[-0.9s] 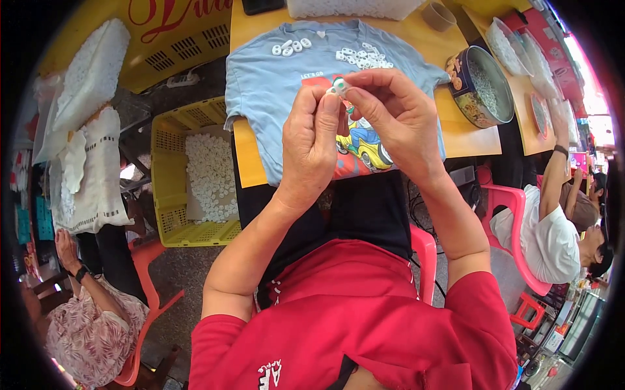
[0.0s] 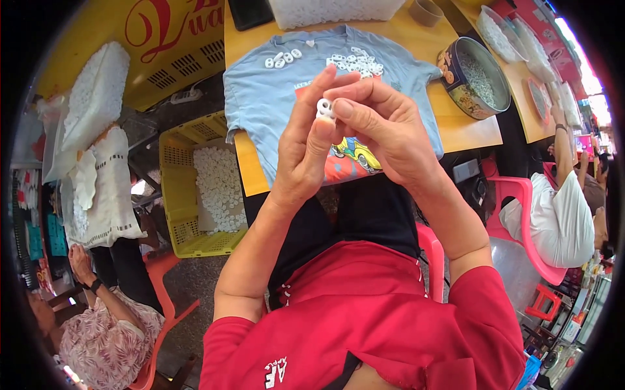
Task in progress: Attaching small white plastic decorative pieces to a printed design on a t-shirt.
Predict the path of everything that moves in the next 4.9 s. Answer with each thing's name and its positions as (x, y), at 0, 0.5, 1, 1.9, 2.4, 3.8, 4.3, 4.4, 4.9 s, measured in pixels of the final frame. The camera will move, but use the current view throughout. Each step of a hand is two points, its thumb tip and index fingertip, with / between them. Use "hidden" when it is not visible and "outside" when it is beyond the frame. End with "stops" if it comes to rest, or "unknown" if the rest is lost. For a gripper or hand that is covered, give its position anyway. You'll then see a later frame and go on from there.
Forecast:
white plastic two-hole cord stopper: (325, 108) (325, 118) (184, 198) hidden hidden hidden hidden hidden hidden
left hand: (325, 115)/(333, 72) (332, 125)/(345, 85) (291, 102)/(310, 95) (346, 118)/(359, 127) (341, 110)/(352, 120) (339, 107)/(342, 104) (334, 103)/(338, 102) (335, 106)/(338, 105) (334, 109)/(335, 109)
right hand: (345, 106)/(332, 98) (343, 119)/(334, 114) (236, 163)/(215, 139) (347, 51)/(350, 48) (333, 62)/(335, 55) (349, 105)/(337, 94) (349, 104)/(345, 96) (347, 108)/(344, 100) (407, 86)/(409, 82)

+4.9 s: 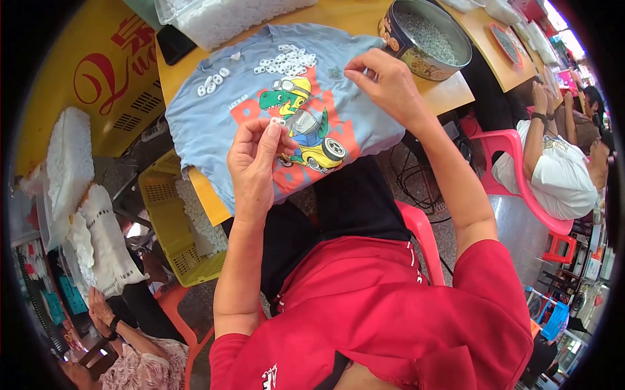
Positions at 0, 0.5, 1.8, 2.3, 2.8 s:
right hand: (352, 73)/(353, 67) (344, 81)/(346, 75) (299, 117)/(293, 113) (289, 109)/(278, 97) (288, 109)/(278, 97)

